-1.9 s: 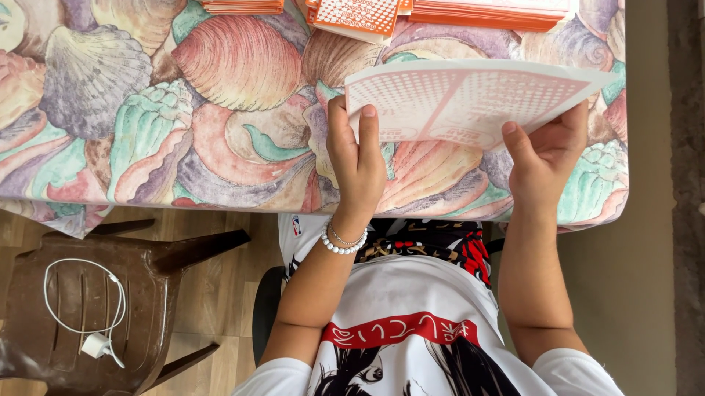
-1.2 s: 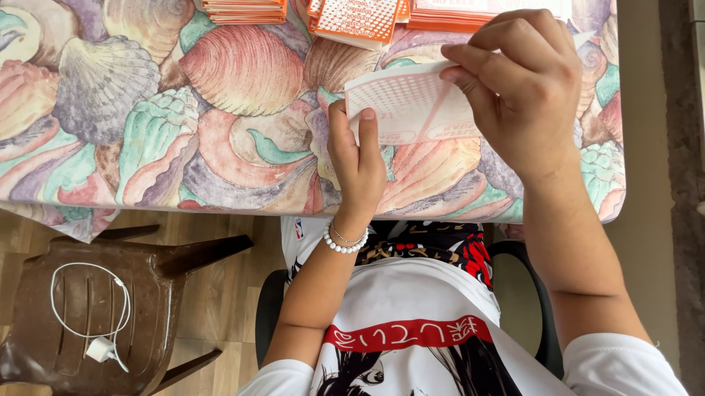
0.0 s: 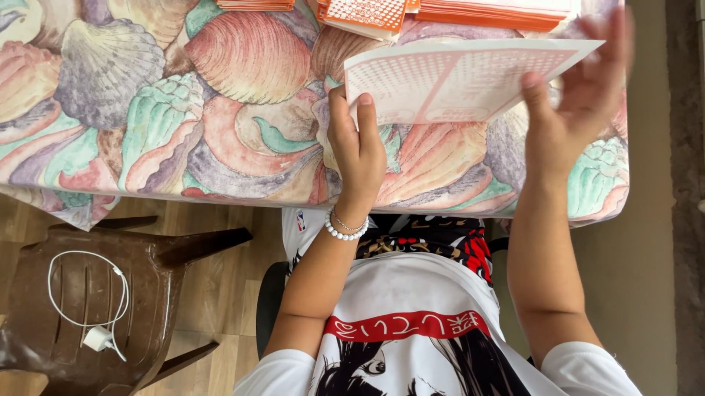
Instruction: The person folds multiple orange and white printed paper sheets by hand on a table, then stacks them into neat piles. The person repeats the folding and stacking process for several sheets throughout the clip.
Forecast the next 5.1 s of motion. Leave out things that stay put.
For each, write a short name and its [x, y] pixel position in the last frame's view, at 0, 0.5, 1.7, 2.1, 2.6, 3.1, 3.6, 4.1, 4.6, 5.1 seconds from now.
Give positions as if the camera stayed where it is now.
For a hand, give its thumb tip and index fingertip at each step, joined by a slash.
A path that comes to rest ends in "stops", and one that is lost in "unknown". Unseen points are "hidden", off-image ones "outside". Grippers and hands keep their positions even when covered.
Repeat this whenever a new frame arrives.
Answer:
orange and white printed paper sheets: [443, 84] [436, 88] [439, 159] stops
left hand: [363, 99]/[364, 85] [361, 103]/[363, 88] [369, 107]/[375, 100] [371, 104]/[387, 100] [377, 104]/[387, 102] [373, 116]/[385, 109] [383, 113]/[369, 121] [375, 111]/[391, 107] [380, 110]/[369, 126] [344, 110]/[347, 111]
right hand: [529, 74]/[611, 14] [444, 36]/[447, 37] [421, 99]/[422, 98] [424, 102]/[424, 105] [425, 103]/[424, 104] [446, 110]/[445, 123] [423, 119]/[423, 119] [422, 120]/[406, 113] [416, 119]/[414, 117] [423, 120]/[407, 116]

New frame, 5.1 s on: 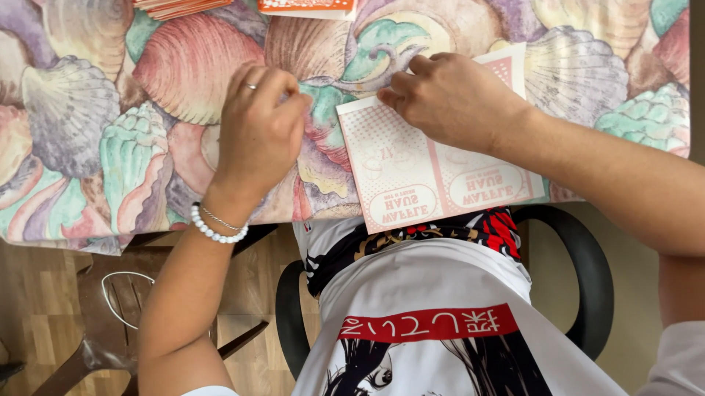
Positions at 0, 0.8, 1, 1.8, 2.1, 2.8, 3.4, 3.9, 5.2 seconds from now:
left hand: [312, 108]/[316, 109] [374, 133]/[392, 90] [383, 130]/[391, 95] [394, 132]/[400, 87] [407, 116]/[415, 95] [414, 117]/[428, 73] [426, 110]/[439, 83] [423, 109]/[442, 78] [431, 109]/[448, 69]
right hand: [411, 99]/[392, 96] [426, 90]/[439, 100] [434, 90]/[430, 92] [453, 89]/[446, 87] [447, 88]/[450, 86] [462, 76]/[482, 85] [502, 63]/[509, 74] [519, 63]/[523, 85] [492, 72]/[475, 70]

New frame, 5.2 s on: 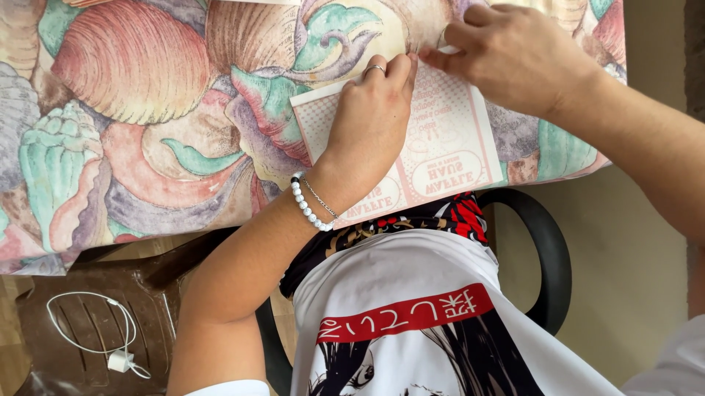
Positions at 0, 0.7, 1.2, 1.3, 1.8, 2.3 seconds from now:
orange and white printed paper sheets: [397, 137] [394, 143] [432, 89] [400, 80] [372, 92] [384, 184]
left hand: [394, 98]/[407, 56] [394, 89]/[400, 62] [348, 76]/[347, 64] [308, 81]/[304, 67] [285, 119]/[306, 103] [315, 163]/[315, 199]
right hand: [452, 58]/[435, 56] [553, 80]/[556, 14] [532, 135]/outside [464, 142]/outside [390, 110]/[411, 68] [292, 109]/[272, 42]

